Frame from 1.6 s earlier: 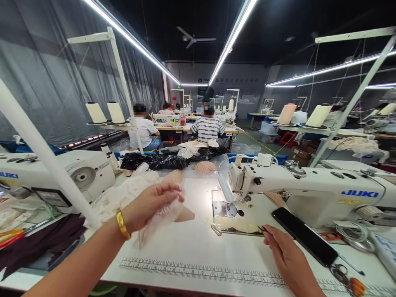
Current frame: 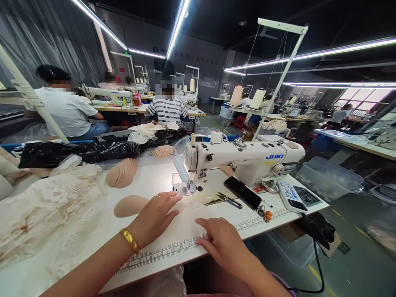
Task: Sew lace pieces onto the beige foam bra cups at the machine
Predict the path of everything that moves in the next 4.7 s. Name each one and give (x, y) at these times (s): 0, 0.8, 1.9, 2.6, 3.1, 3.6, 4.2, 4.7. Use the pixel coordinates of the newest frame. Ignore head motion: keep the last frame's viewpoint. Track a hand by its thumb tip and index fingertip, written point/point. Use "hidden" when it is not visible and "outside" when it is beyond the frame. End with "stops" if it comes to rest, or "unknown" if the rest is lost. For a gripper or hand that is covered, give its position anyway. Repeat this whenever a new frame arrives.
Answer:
sheer cream lace piece: (187, 219) (190, 228) (154, 225) (165, 223) (165, 223) (166, 238) (181, 251) (154, 177)
beige foam bra cup: hidden hidden (109, 175) (120, 175) (153, 200) (145, 235) (129, 280) (149, 188)
beige foam bra cup: (131, 206) (137, 196) (142, 182) stops
left hand: (177, 210)/(183, 200) (135, 202)/(142, 196) (161, 204)/(151, 214) (112, 181)/(117, 169) (150, 190)/(148, 189) (173, 233)/(182, 191) (159, 245)/(171, 219) (143, 195)/(137, 206)
right hand: (200, 232)/(197, 222) (190, 204)/(189, 205) (176, 204)/(176, 207) (176, 203)/(175, 206) (184, 191)/(177, 200) (173, 221)/(167, 217) (166, 230)/(161, 227) (179, 196)/(166, 200)

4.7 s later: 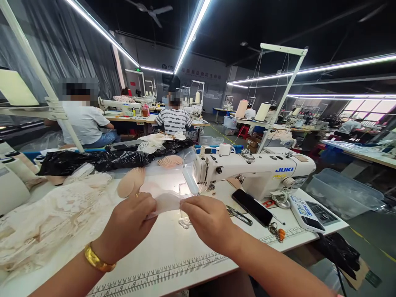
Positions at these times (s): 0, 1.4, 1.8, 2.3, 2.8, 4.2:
sheer cream lace piece: (166, 188) (171, 206) (172, 205) (173, 197) (185, 211) (186, 249)
beige foam bra cup: (166, 200) (196, 204) (194, 204) (194, 202) (196, 203) (177, 278)
left hand: (156, 206)/(150, 218) (191, 214)/(194, 219) (192, 215)/(197, 215) (192, 206)/(195, 210) (194, 203)/(197, 206) (177, 231)/(189, 233)
right hand: (192, 209)/(178, 212) (208, 214)/(199, 218) (206, 213)/(196, 214) (206, 209)/(197, 209) (205, 207)/(196, 206) (198, 252)/(200, 227)

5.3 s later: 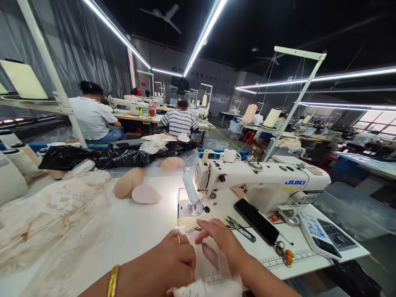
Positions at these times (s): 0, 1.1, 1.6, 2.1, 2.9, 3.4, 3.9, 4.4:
sheer cream lace piece: (207, 276) (200, 244) (200, 245) (199, 236) (198, 233) (198, 225) (201, 219) (191, 218)
beige foam bra cup: (201, 262) (198, 220) (197, 220) (197, 216) (195, 216) (196, 216) (199, 216) (192, 213)
left hand: (188, 290)/outside (179, 231)/(187, 236) (178, 232)/(187, 237) (179, 222)/(185, 225) unknown

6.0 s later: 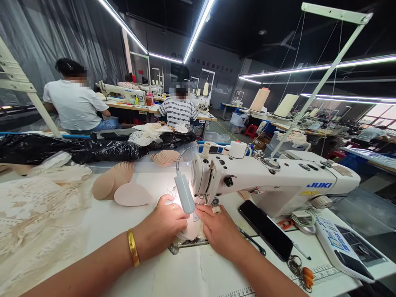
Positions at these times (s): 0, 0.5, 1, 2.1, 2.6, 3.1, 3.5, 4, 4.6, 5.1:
sheer cream lace piece: (191, 228) (192, 226) (193, 225) (183, 209) (180, 202) (176, 202) stops
sheer cream lace piece: (61, 243) (61, 243) (61, 243) (61, 243) (61, 243) outside outside (129, 294) (167, 271) outside
beige foam bra cup: (191, 227) (192, 225) (193, 223) (180, 199) (180, 198) (176, 198) stops
beige foam bra cup: (132, 195) (132, 195) (132, 195) (132, 195) (132, 195) (132, 195) (132, 195) (132, 197) (162, 248) outside
left hand: (169, 227)/(175, 233) (170, 227)/(176, 232) (172, 226)/(176, 234) (181, 214)/(187, 218) outside outside outside (117, 235)/(125, 232) (130, 281)/(166, 261) outside/(168, 279)
right hand: (209, 223)/(193, 211) (210, 213)/(203, 210) (210, 214)/(203, 210) (205, 226)/(197, 228) (202, 228)/(192, 227) (192, 246)/(182, 249) outside (166, 257)/(171, 268) (185, 223)/(179, 237) (166, 285)/(164, 286)

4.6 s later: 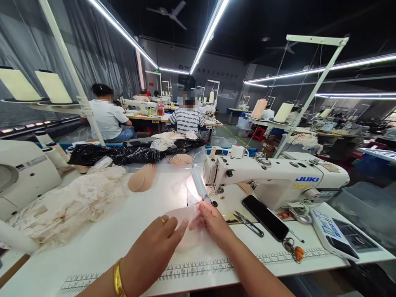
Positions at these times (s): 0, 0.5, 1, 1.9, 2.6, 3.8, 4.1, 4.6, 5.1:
sheer cream lace piece: (189, 233) (179, 256) (178, 197) (177, 199) (178, 192) (176, 192) (181, 188) (182, 219) (181, 245)
beige foam bra cup: (183, 224) (176, 265) (182, 210) (194, 209) (193, 203) (190, 197) (188, 192) (185, 217) (194, 250)
left hand: (168, 233)/(189, 224) (187, 255)/(191, 233) (170, 216)/(172, 217) (189, 210)/(193, 217) (198, 206)/(195, 213) (196, 202)/(199, 205) (190, 199)/(195, 202) (185, 248)/(191, 252) (185, 234)/(193, 225)
right hand: (200, 202)/(195, 213) (191, 233)/(190, 234) (198, 214)/(196, 222) (210, 212)/(202, 214) (211, 212)/(202, 211) (213, 212)/(204, 209) (212, 210)/(203, 209) (194, 217)/(197, 205) (205, 241)/(201, 224)

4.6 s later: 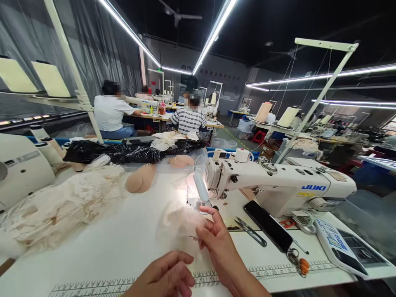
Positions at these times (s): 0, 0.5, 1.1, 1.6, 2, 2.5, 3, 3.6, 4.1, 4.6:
sheer cream lace piece: (183, 224) (181, 254) (188, 251) (194, 249) (193, 252) (208, 248) (210, 248) (205, 242) (204, 236) (204, 222)
beige foam bra cup: (184, 221) (192, 261) (197, 253) (199, 249) (198, 256) (204, 225) (204, 224) (202, 219) (202, 216) (201, 210)
left hand: (185, 258)/(191, 261) (187, 243)/(194, 232) (186, 236)/(191, 233) (195, 228)/(200, 223) (203, 268)/(207, 265) (197, 244)/(197, 240) (193, 241)/(198, 240) (185, 227)/(198, 232) (182, 222)/(194, 226) (184, 215)/(194, 215)
right hand: (196, 224)/(199, 210) (207, 251)/(203, 231) (203, 255)/(207, 228) (205, 247)/(211, 221) (209, 245)/(205, 228) (215, 215)/(205, 217) (215, 211)/(208, 214) (216, 211)/(207, 211) (216, 216)/(209, 221) (222, 205)/(213, 204)

